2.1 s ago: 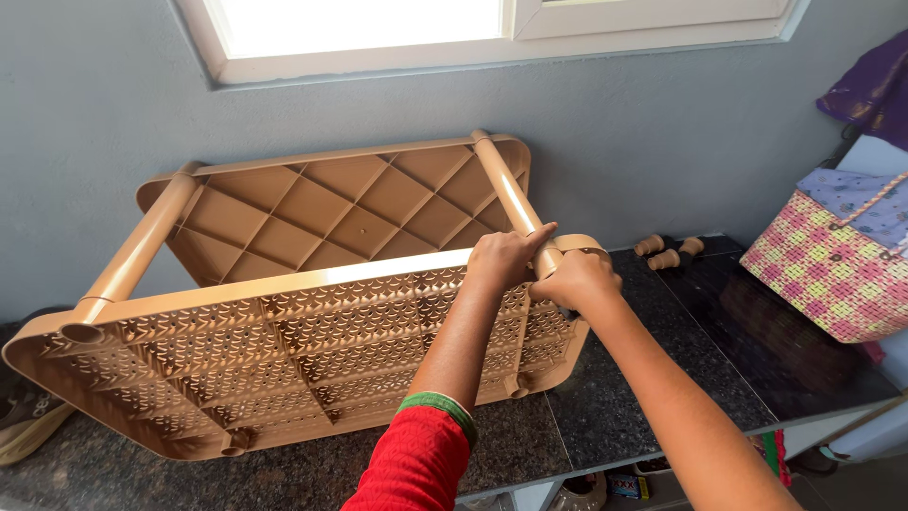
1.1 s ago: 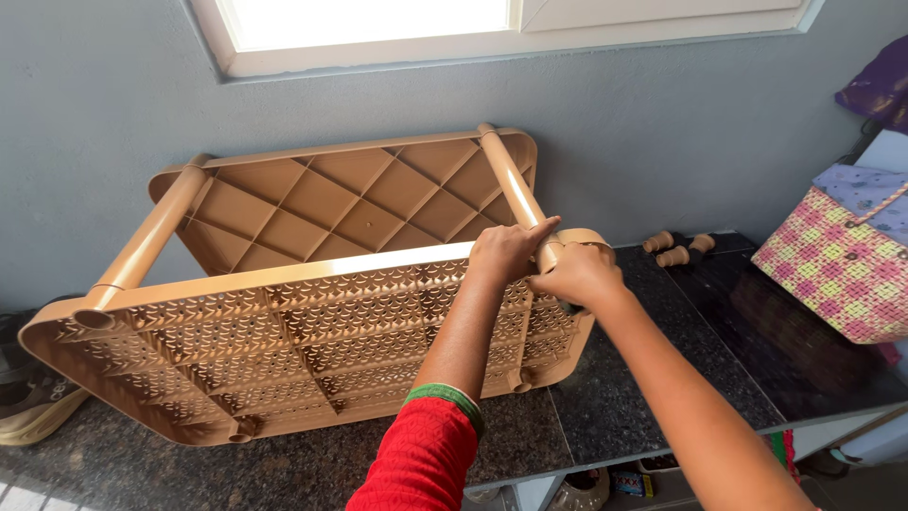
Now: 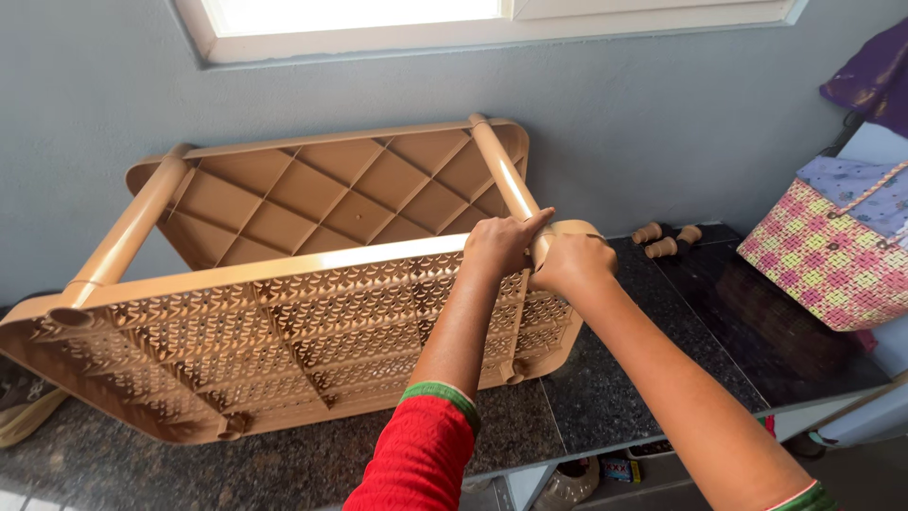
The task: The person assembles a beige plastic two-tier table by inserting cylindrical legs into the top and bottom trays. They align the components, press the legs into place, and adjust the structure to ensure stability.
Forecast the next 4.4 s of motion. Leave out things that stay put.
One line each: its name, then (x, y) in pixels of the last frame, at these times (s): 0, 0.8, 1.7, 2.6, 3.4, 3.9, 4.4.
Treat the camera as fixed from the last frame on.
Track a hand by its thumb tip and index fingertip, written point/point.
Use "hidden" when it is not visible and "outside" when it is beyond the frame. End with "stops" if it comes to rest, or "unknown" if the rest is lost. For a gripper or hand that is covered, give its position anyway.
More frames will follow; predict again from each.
left hand: (526, 261)/(549, 207) (529, 256)/(548, 205) (514, 272)/(523, 224) (502, 308)/(502, 258) (618, 287)/(588, 234) (682, 280)/(650, 231) (694, 251)/(666, 205)
right hand: (530, 281)/(563, 264) (533, 279)/(554, 272) (543, 270)/(562, 246) (520, 310)/(544, 263) (630, 289)/(645, 240) (686, 283)/(697, 236) (693, 258)/(704, 216)

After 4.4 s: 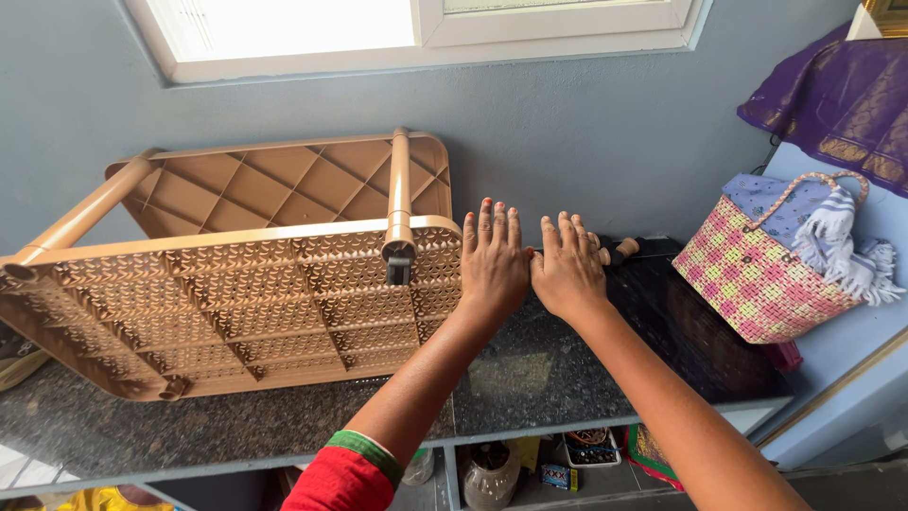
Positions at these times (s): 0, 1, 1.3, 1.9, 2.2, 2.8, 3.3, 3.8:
beige caster with black wheel: (591, 245) (591, 245) (591, 245) (591, 245) (591, 245) (591, 245) (591, 245) (582, 266)
left hand: (529, 247)/(507, 206) (529, 211)/(514, 171) (546, 192)/(532, 157) (593, 190)/(580, 156) (603, 200)/(591, 168) (609, 233)/(600, 205) (597, 248)/(586, 229) (580, 274)/(569, 268)
right hand: (534, 254)/(550, 219) (531, 216)/(549, 187) (548, 197)/(564, 167) (590, 192)/(600, 167) (603, 202)/(609, 181) (608, 234)/(614, 216) (597, 248)/(600, 233) (592, 257)/(599, 255)

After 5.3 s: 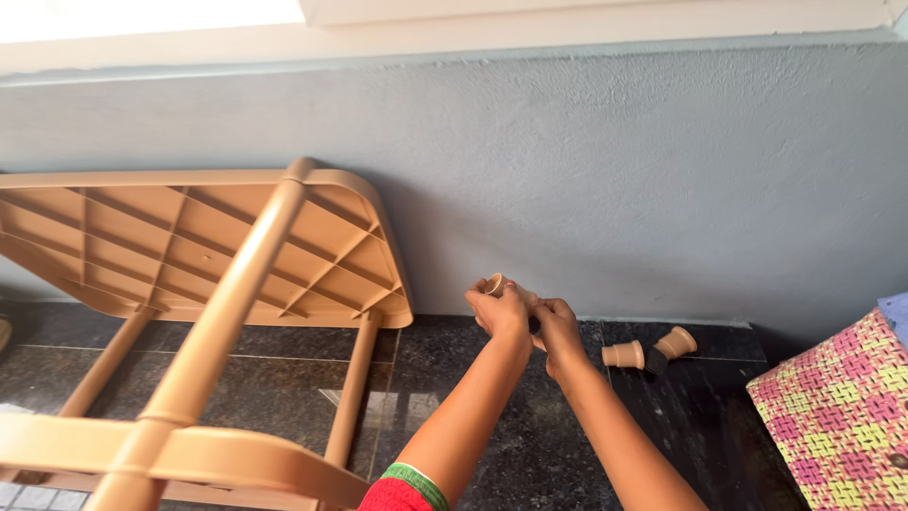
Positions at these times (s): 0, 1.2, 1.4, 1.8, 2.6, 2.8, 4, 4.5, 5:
beige caster with black wheel: (505, 298) (312, 214) (224, 226) (42, 254) outside outside outside outside outside
left hand: (512, 285)/(484, 286) (334, 193)/(276, 171) (241, 209)/(177, 179) (59, 232)/(17, 204) outside outside outside outside outside
right hand: (534, 304)/(532, 307) (349, 243)/(343, 249) (277, 257)/(291, 257) (138, 287)/(153, 285) outside outside outside outside outside

